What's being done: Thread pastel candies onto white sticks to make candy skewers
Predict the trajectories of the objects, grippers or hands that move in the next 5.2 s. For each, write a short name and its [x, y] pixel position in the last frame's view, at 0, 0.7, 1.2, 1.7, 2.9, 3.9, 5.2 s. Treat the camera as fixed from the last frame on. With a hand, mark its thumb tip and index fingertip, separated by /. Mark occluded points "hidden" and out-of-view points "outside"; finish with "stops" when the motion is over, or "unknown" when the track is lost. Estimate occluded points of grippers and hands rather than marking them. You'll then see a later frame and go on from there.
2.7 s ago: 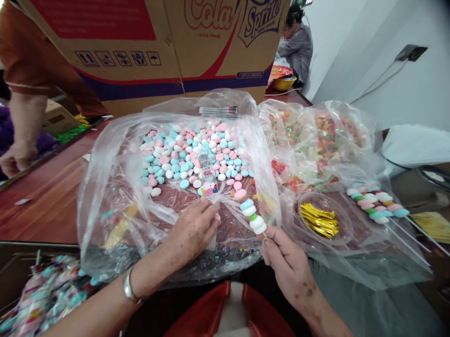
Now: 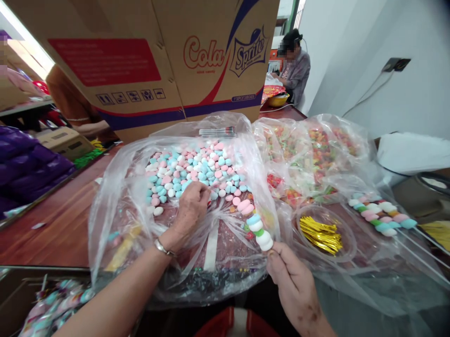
pastel candy skewer on white stick: [256, 226] [264, 226] [254, 242] [253, 252] [261, 202] [269, 229] [261, 251]
clear printed candy wrapper: [206, 190] [237, 231] [226, 200] [228, 204] [236, 233] [224, 235] [225, 250]
round pink candy: [244, 205] [252, 205] [240, 224] [237, 232] [249, 181] [245, 223] [238, 250]
left hand: [209, 191]/[208, 195] [250, 221]/[247, 223] [234, 202]/[225, 216] [236, 197]/[227, 210] [223, 220]/[210, 194] [226, 244]/[225, 251] [232, 245]/[218, 257]
right hand: [270, 253]/[264, 266] [278, 254]/[271, 266] [276, 274]/[269, 288] [277, 283]/[265, 280] [257, 233]/[251, 228] [299, 239]/[297, 253] [296, 252]/[287, 249]

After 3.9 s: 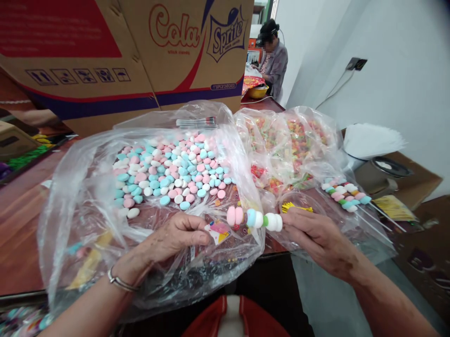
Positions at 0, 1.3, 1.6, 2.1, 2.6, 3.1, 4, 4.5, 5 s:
pastel candy skewer on white stick: [255, 219] [248, 242] [250, 239] [247, 244] [246, 238] [245, 245] [243, 241] [241, 240] [239, 241]
clear printed candy wrapper: [210, 231] [212, 246] [211, 253] [209, 249] [209, 244] [210, 247] [210, 242] [208, 232] [205, 232]
round pink candy: [231, 216] [225, 244] [225, 246] [225, 247] [224, 238] [225, 244] [220, 239] [218, 232] [215, 232]
left hand: [213, 240]/[212, 247] [219, 240]/[205, 254] [218, 253]/[204, 259] [220, 251]/[205, 257] [216, 248]/[203, 257] [217, 243]/[203, 255] [219, 245]/[206, 251] [212, 230]/[201, 239] [212, 234]/[204, 242]
right hand: [283, 226]/[281, 239] [280, 238]/[272, 236] [281, 232]/[276, 237] [278, 240]/[270, 243] [277, 241]/[275, 252] [281, 245]/[269, 242] [274, 245]/[274, 257] [274, 251]/[276, 266] [269, 254]/[279, 270]

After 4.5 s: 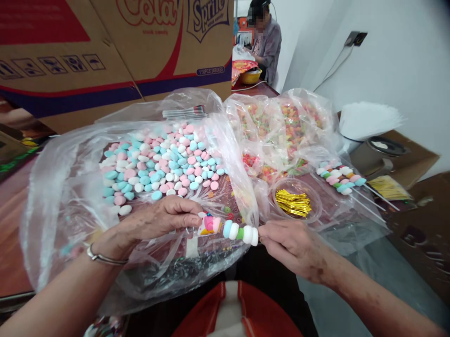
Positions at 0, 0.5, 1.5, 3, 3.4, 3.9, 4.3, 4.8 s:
pastel candy skewer on white stick: [233, 230] [230, 231] [224, 246] [220, 245] [222, 244] [219, 257] [221, 254] [227, 247]
clear printed candy wrapper: [198, 225] [195, 225] [193, 236] [189, 242] [191, 253] hidden hidden hidden
round pink candy: [210, 224] [206, 224] [204, 239] [199, 241] [200, 244] hidden hidden hidden
left hand: [202, 222]/[192, 231] [201, 226]/[194, 235] [206, 257]/[204, 250] [191, 232]/[206, 220] [200, 239]/[208, 240] [208, 260]/[214, 262] [213, 250]/[224, 244] [224, 232]/[239, 238]
right hand: [266, 239]/[268, 253] [260, 242]/[270, 256] [257, 253]/[262, 271] [255, 251]/[254, 266] [254, 250]/[252, 263] [241, 270]/[253, 284] [243, 270]/[242, 281] [249, 264]/[247, 275]

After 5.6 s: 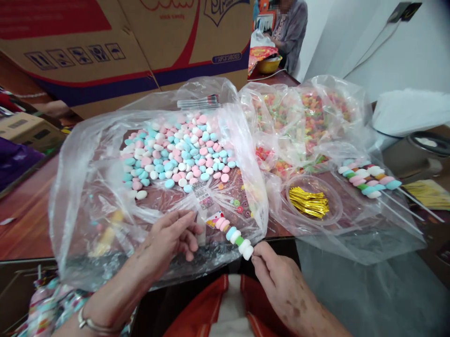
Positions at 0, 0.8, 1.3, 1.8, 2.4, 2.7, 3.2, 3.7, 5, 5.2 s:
pastel candy skewer on white stick: [235, 237] [239, 233] [239, 232] [247, 229] [237, 253] [238, 263] [230, 268] [242, 271] [231, 229] [233, 226]
clear printed candy wrapper: [207, 206] [218, 204] [216, 195] [229, 189] [228, 208] [230, 208] [236, 223] [233, 215] [200, 192] [206, 186]
round pink candy: [220, 222] [226, 215] [229, 214] [238, 209] [234, 230] [237, 237] [230, 242] hidden [213, 209] [220, 203]
left hand: [202, 214]/[197, 222] [223, 201]/[219, 207] [233, 200]/[233, 203] [244, 205]/[255, 211] [240, 229]/[249, 241] [240, 238]/[251, 253] [222, 229]/[235, 237] [234, 237]/[230, 245] [232, 208]/[237, 220] [228, 210]/[241, 205]
right hand: [257, 257]/[252, 266] [262, 258]/[256, 267] [262, 260]/[254, 265] [262, 261]/[252, 262] [261, 290]/[264, 303] [249, 232]/[247, 241] [240, 249]/[245, 259] [239, 236]/[236, 234] [245, 258]/[243, 274] [246, 255]/[243, 273]

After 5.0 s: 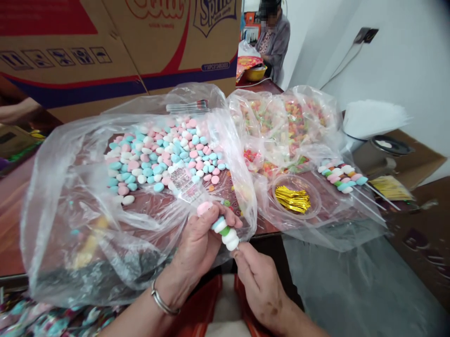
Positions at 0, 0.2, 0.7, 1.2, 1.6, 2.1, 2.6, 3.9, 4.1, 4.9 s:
pastel candy skewer on white stick: [221, 227] [223, 224] [216, 227] [222, 225] [225, 217] [215, 226] [221, 221] [228, 219] [229, 219] [228, 215]
clear printed candy wrapper: [191, 193] [197, 186] [187, 189] [195, 191] [206, 182] [192, 193] [206, 189] [206, 189] [206, 186] [216, 186]
round pink candy: [205, 209] [211, 203] [202, 210] [209, 210] [215, 198] [200, 210] hidden [216, 205] [217, 203] [220, 197]
left hand: [222, 206]/[227, 217] [218, 208]/[231, 204] [199, 179]/[206, 180] [212, 184]/[217, 190] [230, 198]/[232, 201] [204, 185]/[202, 189] [221, 188]/[219, 196] [223, 182]/[220, 191] [224, 182]/[224, 190] [219, 190]/[227, 192]
right hand: [236, 254]/[235, 270] [237, 252]/[234, 270] [232, 254]/[231, 272] [239, 253]/[237, 268] [235, 245]/[234, 261] [239, 249]/[231, 244] [234, 247]/[228, 262] [244, 244]/[241, 259] [244, 248]/[238, 260] [239, 245]/[237, 261]

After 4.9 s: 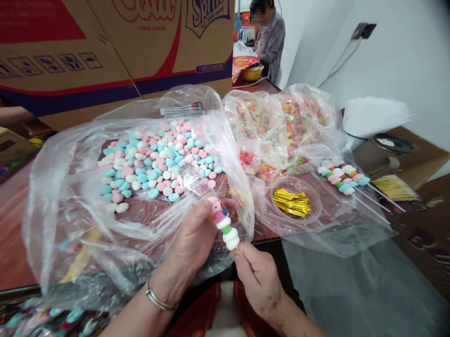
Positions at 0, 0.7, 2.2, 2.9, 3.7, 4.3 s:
pastel candy skewer on white stick: [224, 224] [216, 225] [211, 212] [205, 219] [202, 214] [190, 197]
clear printed candy wrapper: [209, 194] [201, 199] [197, 191] [187, 204] [190, 201] [185, 192]
round pink candy: [214, 204] [203, 204] [199, 193] [189, 207] [188, 198] [178, 186]
left hand: [212, 198]/[221, 198] [222, 200]/[222, 200] [216, 199]/[217, 198] [190, 186]/[190, 193] [199, 187]/[202, 198] [212, 193]/[211, 199]
right hand: [235, 254]/[234, 271] [237, 248]/[226, 246] [227, 235]/[220, 240] [240, 245]/[228, 246] [228, 244]/[224, 257] [228, 235]/[224, 244]

